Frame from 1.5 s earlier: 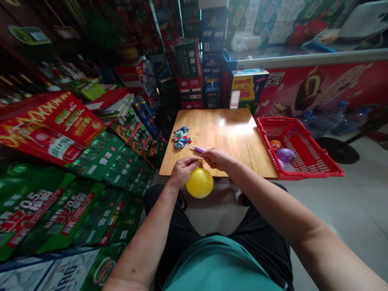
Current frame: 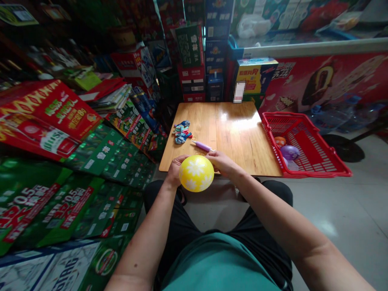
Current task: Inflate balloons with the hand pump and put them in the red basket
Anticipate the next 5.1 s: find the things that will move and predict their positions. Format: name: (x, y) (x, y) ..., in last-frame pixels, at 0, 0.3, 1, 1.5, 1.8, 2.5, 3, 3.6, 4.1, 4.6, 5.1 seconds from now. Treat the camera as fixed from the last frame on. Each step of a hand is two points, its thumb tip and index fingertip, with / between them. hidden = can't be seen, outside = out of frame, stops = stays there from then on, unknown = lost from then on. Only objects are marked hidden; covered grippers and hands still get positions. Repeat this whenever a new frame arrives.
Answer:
yellow balloon with white flowers: (196, 173) (199, 177) (200, 175) (199, 179) (198, 183) (197, 181) (199, 184) (197, 183) (201, 183) (207, 165) (237, 157)
left hand: (192, 160)/(193, 159) (199, 165)/(199, 163) (207, 166)/(209, 163) (204, 165)/(204, 161) (203, 168)/(204, 165) (196, 164)/(194, 162) (203, 169)/(205, 167) (203, 167)/(202, 164) (201, 165)/(198, 164) (203, 156)/(202, 153) (241, 160)/(233, 149)
right hand: (201, 160)/(209, 162) (202, 172)/(207, 172) (205, 159)/(208, 162) (203, 162)/(205, 164) (200, 163)/(203, 167) (206, 166)/(210, 168) (202, 165)/(207, 167) (197, 162)/(201, 167) (201, 167)/(203, 168) (220, 158)/(222, 161) (253, 156)/(252, 153)

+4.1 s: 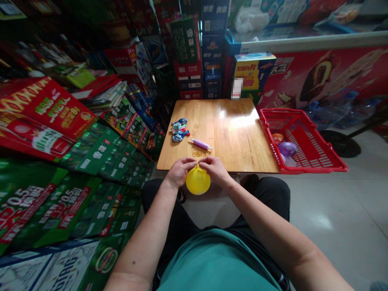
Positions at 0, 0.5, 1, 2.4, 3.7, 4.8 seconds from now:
yellow balloon with white flowers: (198, 181) (204, 163) (232, 154) (307, 153) (304, 163) (304, 163)
left hand: (198, 163)/(196, 161) (200, 153)/(199, 151) (238, 157)/(230, 146) (311, 153)/(306, 141) (172, 178)/(167, 180) (171, 179)/(166, 180)
right hand: (198, 164)/(200, 166) (217, 155)/(219, 158) (250, 152)/(250, 149) (332, 155)/(333, 153) (265, 180)/(269, 181) (264, 180)/(269, 182)

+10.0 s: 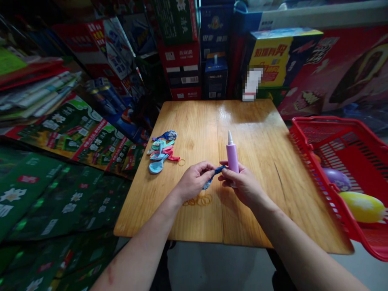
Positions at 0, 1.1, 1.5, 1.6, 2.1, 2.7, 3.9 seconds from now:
purple hand pump: (232, 158) (222, 166) (216, 173) (216, 173) (215, 175) (214, 173) (214, 171)
blue balloon with white pattern: (212, 175) (195, 156) (185, 153) (185, 153) (189, 154) (194, 156) (193, 154)
left hand: (217, 172)/(219, 175) (198, 154)/(198, 154) (192, 154)/(189, 151) (193, 154)/(190, 152) (199, 158)/(196, 155) (200, 161)/(199, 157) (201, 163)/(197, 160)
right hand: (222, 169)/(222, 165) (221, 174)/(224, 173) (220, 181)/(220, 178) (220, 181)/(219, 178) (219, 181)/(217, 178) (217, 178)/(215, 182) (220, 179)/(219, 172)

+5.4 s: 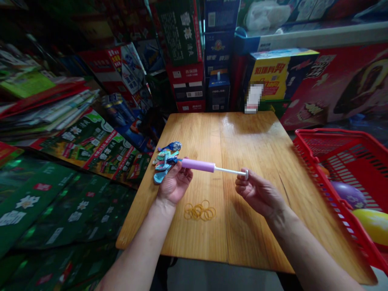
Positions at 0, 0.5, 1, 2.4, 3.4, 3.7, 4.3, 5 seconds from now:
purple hand pump: (199, 166) (210, 173) (214, 173) (214, 174) (206, 168) (216, 174) stops
blue balloon with white pattern: (170, 161) (175, 165) (174, 165) (173, 169) (165, 165) (172, 168) stops
left hand: (185, 163)/(183, 161) (191, 165)/(191, 163) (198, 171)/(197, 167) (195, 169)/(195, 166) (188, 165)/(190, 160) (198, 170)/(200, 165) (193, 168)/(195, 163) (196, 169)/(198, 166)
right hand: (246, 171)/(244, 173) (240, 175)/(237, 175) (239, 175)/(236, 175) (240, 177)/(236, 174) (247, 177)/(245, 173) (239, 178)/(237, 176) (242, 178)/(240, 175) (238, 180)/(236, 177)

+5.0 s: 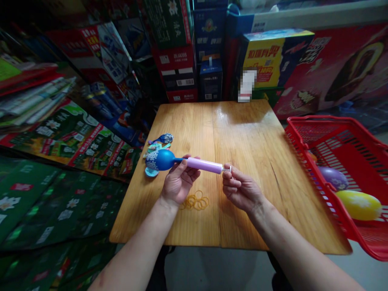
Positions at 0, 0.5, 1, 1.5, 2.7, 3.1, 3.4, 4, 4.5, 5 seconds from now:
purple hand pump: (204, 166) (207, 166) (189, 158) (192, 159) (203, 165) (192, 160) (203, 165) stops
blue balloon with white pattern: (161, 160) (159, 163) (143, 157) (147, 156) (163, 154) (146, 159) (157, 158) stops
left hand: (187, 161)/(189, 157) (188, 162)/(190, 157) (174, 155)/(175, 153) (176, 156)/(177, 153) (185, 160)/(187, 157) (176, 157)/(178, 153) (186, 162)/(189, 158) stops
right hand: (230, 170)/(227, 167) (232, 169)/(229, 166) (241, 166)/(239, 163) (240, 167)/(239, 163) (228, 170)/(227, 168) (237, 167)/(237, 163) (226, 172)/(225, 168) (229, 172)/(228, 168) (234, 170)/(232, 167) (229, 170)/(228, 167)

